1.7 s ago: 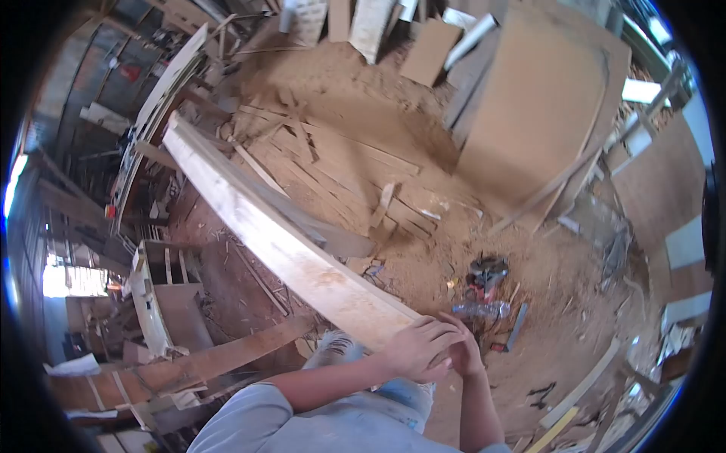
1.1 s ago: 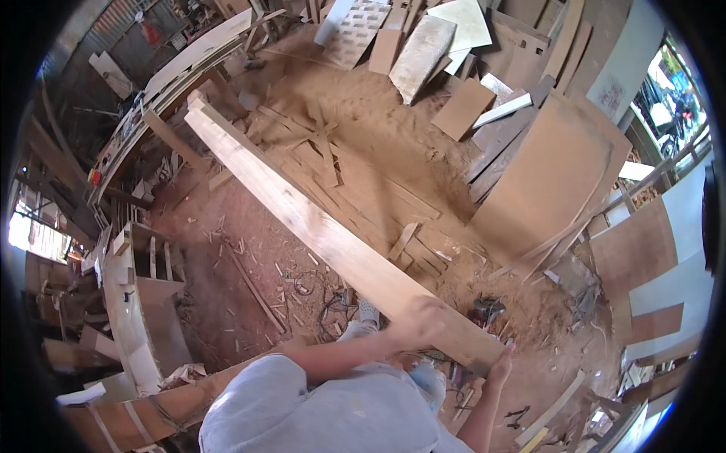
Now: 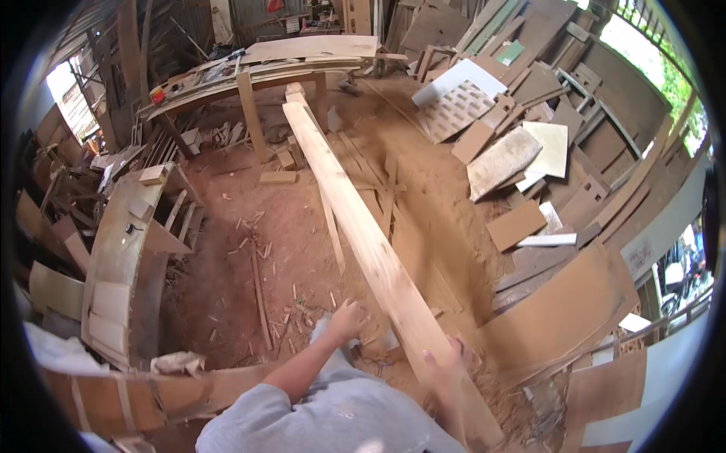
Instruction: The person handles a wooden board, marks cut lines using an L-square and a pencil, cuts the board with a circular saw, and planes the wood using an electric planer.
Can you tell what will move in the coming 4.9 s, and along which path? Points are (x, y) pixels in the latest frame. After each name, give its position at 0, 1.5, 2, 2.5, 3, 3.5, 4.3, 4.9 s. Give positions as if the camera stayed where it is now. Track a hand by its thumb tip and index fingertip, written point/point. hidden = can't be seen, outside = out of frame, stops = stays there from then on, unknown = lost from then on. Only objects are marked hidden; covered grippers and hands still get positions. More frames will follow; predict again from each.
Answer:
long pale wooden board: (372, 251) (314, 141) (305, 122) (304, 119) (305, 126) (311, 131) (324, 129) (313, 131)
long pale wooden board: (361, 258) (307, 148) (297, 127) (296, 122) (297, 128) (302, 126) (313, 120) (304, 126)
left hand: (368, 320)/(365, 309) (315, 147)/(316, 155) (308, 127)/(299, 138) (308, 124)/(299, 134) (308, 129)/(299, 141) (309, 130)/(299, 136) (317, 137)/(332, 128) (312, 137)/(317, 130)

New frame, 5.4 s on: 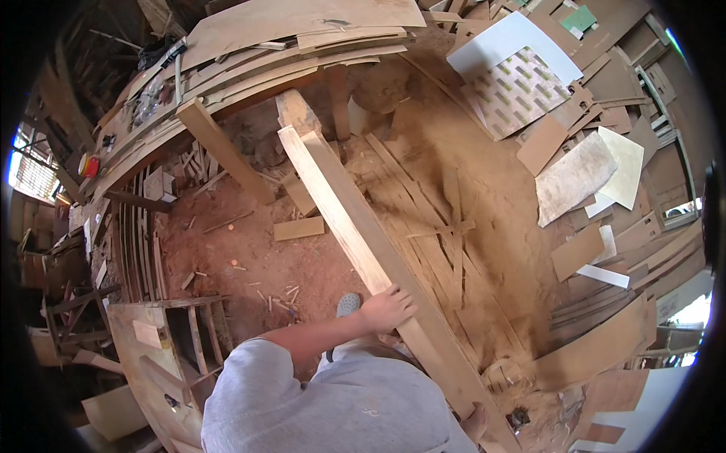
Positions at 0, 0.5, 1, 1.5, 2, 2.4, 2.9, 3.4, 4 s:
long pale wooden board: (382, 270) (406, 285) (453, 291) (454, 271) (475, 308) (470, 335) (462, 335) (479, 320) (467, 342)
long pale wooden board: (368, 270) (400, 294) (400, 294) (400, 294) (413, 315) (419, 347) (411, 357) (408, 357) (451, 358)
left hand: (402, 321)/(408, 310) (421, 333)/(428, 300) (456, 311)/(462, 277) (421, 248)/(431, 228) (434, 288)/(430, 276) (432, 287)/(433, 283) (440, 290)/(437, 287) (435, 290)/(431, 289) (439, 294)/(433, 286)
right hand: (455, 413)/(475, 405) (479, 422)/(491, 407) (496, 415)/(504, 402) (503, 366)/(511, 361) (478, 319)/(480, 318) (456, 320)/(457, 317) (457, 319)/(454, 319) (478, 322)/(476, 321) (436, 430)/(440, 425)

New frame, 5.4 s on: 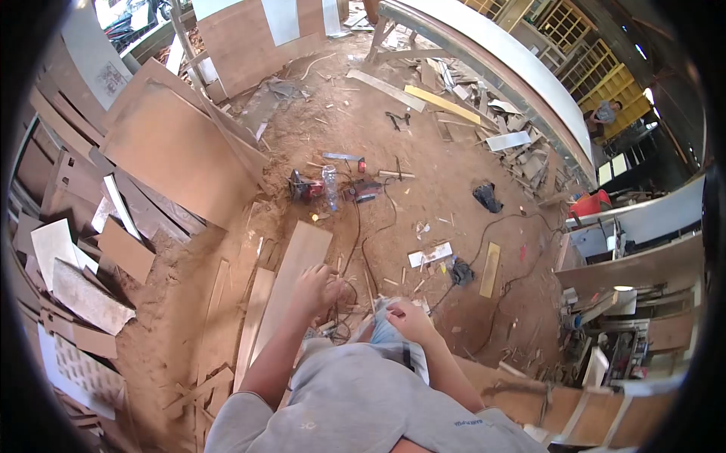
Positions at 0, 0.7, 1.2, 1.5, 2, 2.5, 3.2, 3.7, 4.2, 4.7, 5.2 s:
metal L-square with red handle: (348, 159) (348, 159) (348, 159) (348, 159) (348, 159) (348, 159) (349, 158) (376, 132) (341, 132) (334, 193) (302, 247)
dark green pencil: hidden (350, 159) (350, 159) (347, 160) (330, 154) (403, 128) (364, 166) (375, 151) (400, 122) (376, 177) (348, 243)
clear plastic bottle: (330, 188) (330, 188) (330, 188) (330, 188) (322, 181) (402, 114) (430, 129) stops
left hand: (340, 282)/(335, 275) (400, 178)/(394, 179) (373, 162)/(367, 162) (365, 157)/(358, 158) (369, 164)/(361, 167) (374, 162)/(365, 165) (370, 167)/(361, 169) (386, 135)/(381, 138) (390, 138)/(373, 137) (383, 196)/(364, 196) (346, 278)/(325, 246)
right hand: (387, 319)/(389, 310) (402, 162)/(401, 164) (360, 161)/(360, 162) (348, 163)/(350, 163) (332, 159)/(328, 159) (397, 128)/(396, 132) (360, 164)/(363, 168) (390, 141)/(390, 143) (395, 129)/(390, 134) (373, 188)/(371, 191) (337, 254)/(340, 259)

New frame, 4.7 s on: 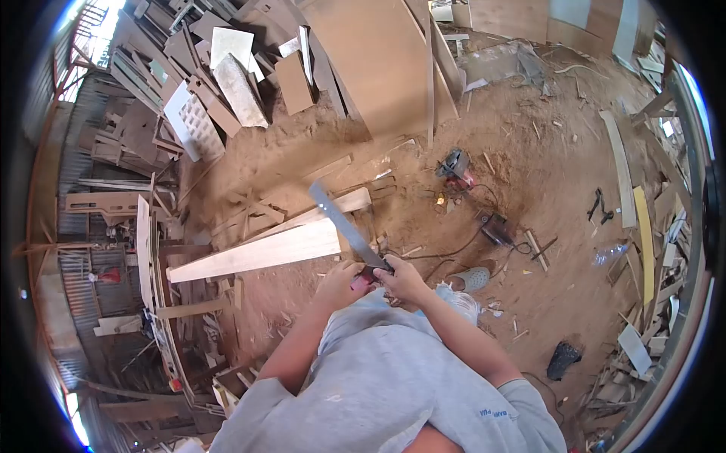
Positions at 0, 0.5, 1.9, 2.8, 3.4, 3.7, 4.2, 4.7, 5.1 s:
metal L-square with red handle: (353, 236) (319, 234) (334, 233) (333, 231) (331, 219) (331, 218) (330, 217) (328, 227) (329, 227)
dark green pencil: (399, 265) (336, 270) (334, 275) (357, 296) (332, 237) (329, 247) (331, 240) (336, 278) (335, 278)
left hand: (372, 286)/(362, 266) (308, 283)/(314, 255) (320, 272)/(330, 255) (316, 272)/(330, 254) stops
right hand: (376, 271)/(381, 269) (322, 266)/(326, 270) (327, 266)/(328, 261) (363, 288)/(358, 275) (326, 231)/(328, 224) (325, 241)/(326, 234) (326, 231)/(327, 229) (331, 264)/(338, 264) (330, 264)/(336, 263)

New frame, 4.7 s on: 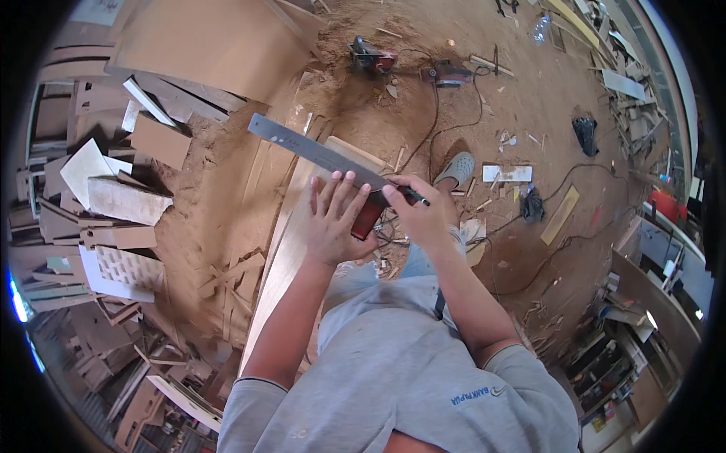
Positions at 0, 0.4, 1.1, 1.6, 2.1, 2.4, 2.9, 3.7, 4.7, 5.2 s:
metal L-square with red handle: (331, 161) (334, 163) (346, 166) (351, 167) (348, 167) (340, 164) (318, 157) (311, 157) (342, 164) (347, 166)
dark green pencil: (413, 195) (408, 201) (408, 202) (408, 202) (410, 203) (412, 201) (415, 188) (384, 181) (412, 209) (411, 211)
right hand: (389, 188)/(392, 183) (385, 193)/(386, 187) (388, 192)/(390, 187) (389, 192)/(391, 186) (389, 192)/(389, 188) (393, 190)/(389, 185) (394, 180)/(383, 173) (363, 176)/(354, 168) (386, 200)/(383, 199) (388, 201)/(384, 200)

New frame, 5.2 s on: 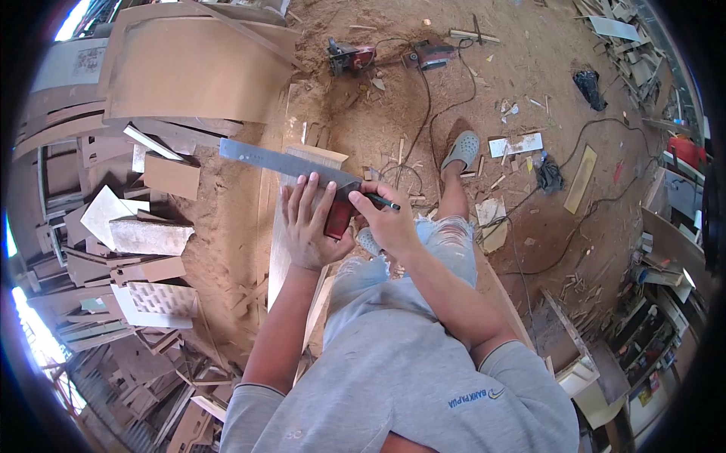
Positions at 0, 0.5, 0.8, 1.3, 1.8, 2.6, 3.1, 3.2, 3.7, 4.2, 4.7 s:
metal L-square with red handle: (304, 169) (306, 164) (305, 164) (296, 162) (283, 158) (298, 164) (457, 76) (393, 114) (273, 232) (239, 319) (257, 281)
dark green pencil: (382, 202) (385, 197) (386, 196) (379, 161) (332, 148) (379, 195) (527, 211) (474, 219) (357, 273) (268, 340) (346, 125)
left hand: (347, 222)/(332, 183) (350, 220)/(332, 178) (347, 222)/(333, 178) (347, 226)/(331, 178) (346, 226)/(329, 179) (349, 227)/(315, 178) (323, 226)/(290, 192) (324, 225)/(294, 196) (358, 267)/(326, 244) (282, 342)/(269, 338) (313, 302)/(289, 299)
right hand: (353, 196)/(353, 195) (355, 190)/(354, 187) (355, 189)/(354, 188) (353, 159)/(348, 158) (306, 152)/(307, 150) (347, 190)/(347, 185) (489, 169)/(488, 161) (435, 192)/(438, 185) (315, 283)/(317, 256) (251, 343)/(247, 331) (318, 131)/(326, 121)

